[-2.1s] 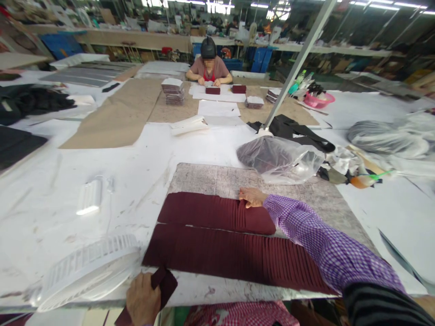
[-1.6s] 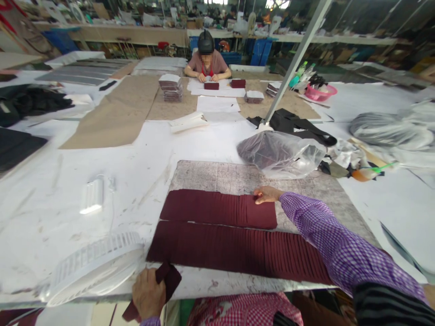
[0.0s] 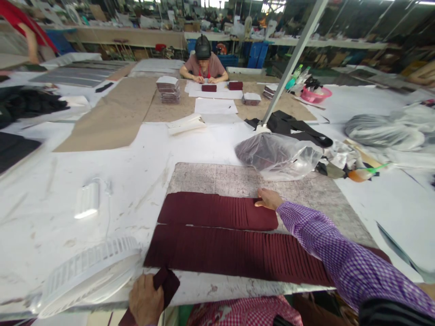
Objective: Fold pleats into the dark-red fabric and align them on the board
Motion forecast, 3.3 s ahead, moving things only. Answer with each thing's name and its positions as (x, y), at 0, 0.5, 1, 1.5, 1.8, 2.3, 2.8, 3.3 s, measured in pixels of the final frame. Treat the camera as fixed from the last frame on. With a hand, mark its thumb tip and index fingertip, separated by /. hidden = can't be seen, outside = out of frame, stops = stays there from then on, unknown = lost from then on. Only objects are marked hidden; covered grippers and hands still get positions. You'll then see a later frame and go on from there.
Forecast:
right hand: (256, 201)/(257, 197) (247, 203)/(244, 198) unknown

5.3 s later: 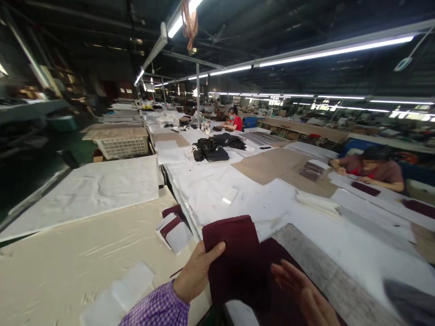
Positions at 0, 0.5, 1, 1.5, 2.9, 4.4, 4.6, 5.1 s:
stack of dark-red fabric pieces: (235, 258) (208, 246) (182, 246) (176, 256) (175, 257) (174, 259) stops
left hand: (226, 242)/(230, 236) (198, 239)/(208, 237) (171, 234)/(182, 229) (164, 244)/(177, 236) (163, 244)/(176, 229) (166, 248)/(176, 233) (166, 249)/(175, 233) (167, 252)/(177, 234)
right hand: (303, 290)/(287, 262) (220, 240)/(225, 231) (193, 233)/(215, 207) (196, 247)/(201, 234) (187, 240)/(191, 232) (189, 235)/(199, 223) (187, 238)/(195, 229) (190, 236)/(203, 247)

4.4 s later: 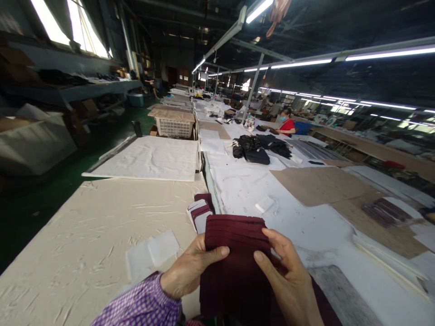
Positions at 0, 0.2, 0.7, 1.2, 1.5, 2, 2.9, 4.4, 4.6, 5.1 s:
stack of dark-red fabric pieces: (236, 264) (235, 264) (235, 266) (228, 271) (224, 270) (221, 267) (220, 259) (225, 264) (228, 261) (230, 266)
left hand: (232, 250)/(239, 236) (231, 251)/(237, 236) (232, 254)/(239, 237) (228, 256)/(236, 240) (223, 253)/(232, 238) (219, 254)/(230, 238) (216, 243)/(222, 232) (209, 224)/(218, 222) (212, 225)/(222, 225) (209, 222)/(227, 226)
right hand: (257, 247)/(260, 234) (257, 249)/(257, 239) (253, 245)/(262, 262) (252, 249)/(249, 237) (254, 248)/(254, 229) (247, 254)/(244, 241) (232, 271)/(225, 248) unknown

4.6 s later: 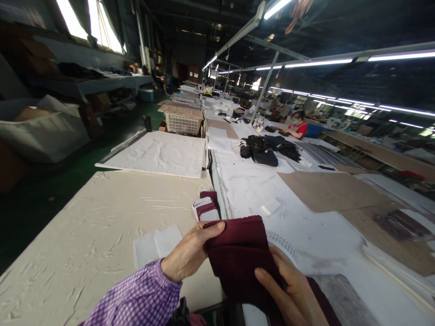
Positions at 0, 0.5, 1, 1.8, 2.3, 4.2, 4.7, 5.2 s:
stack of dark-red fabric pieces: (242, 260) (245, 265) (246, 258) (237, 264) (233, 261) hidden outside outside
left hand: (227, 223)/(236, 224) (224, 220)/(241, 226) (238, 261)/(246, 235) (235, 251)/(243, 239) (233, 248)/(240, 237) unknown
right hand: (258, 266)/(252, 261) (257, 254)/(251, 237) (258, 250)/(251, 238) (260, 246)/(259, 242) (259, 249)/(265, 232) outside outside outside

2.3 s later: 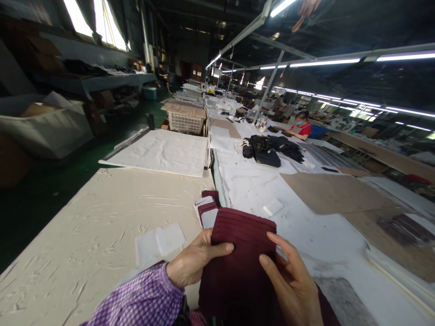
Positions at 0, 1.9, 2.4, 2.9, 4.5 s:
stack of dark-red fabric pieces: (238, 263) hidden outside outside outside
right hand: (263, 250)/(268, 233) outside outside outside outside

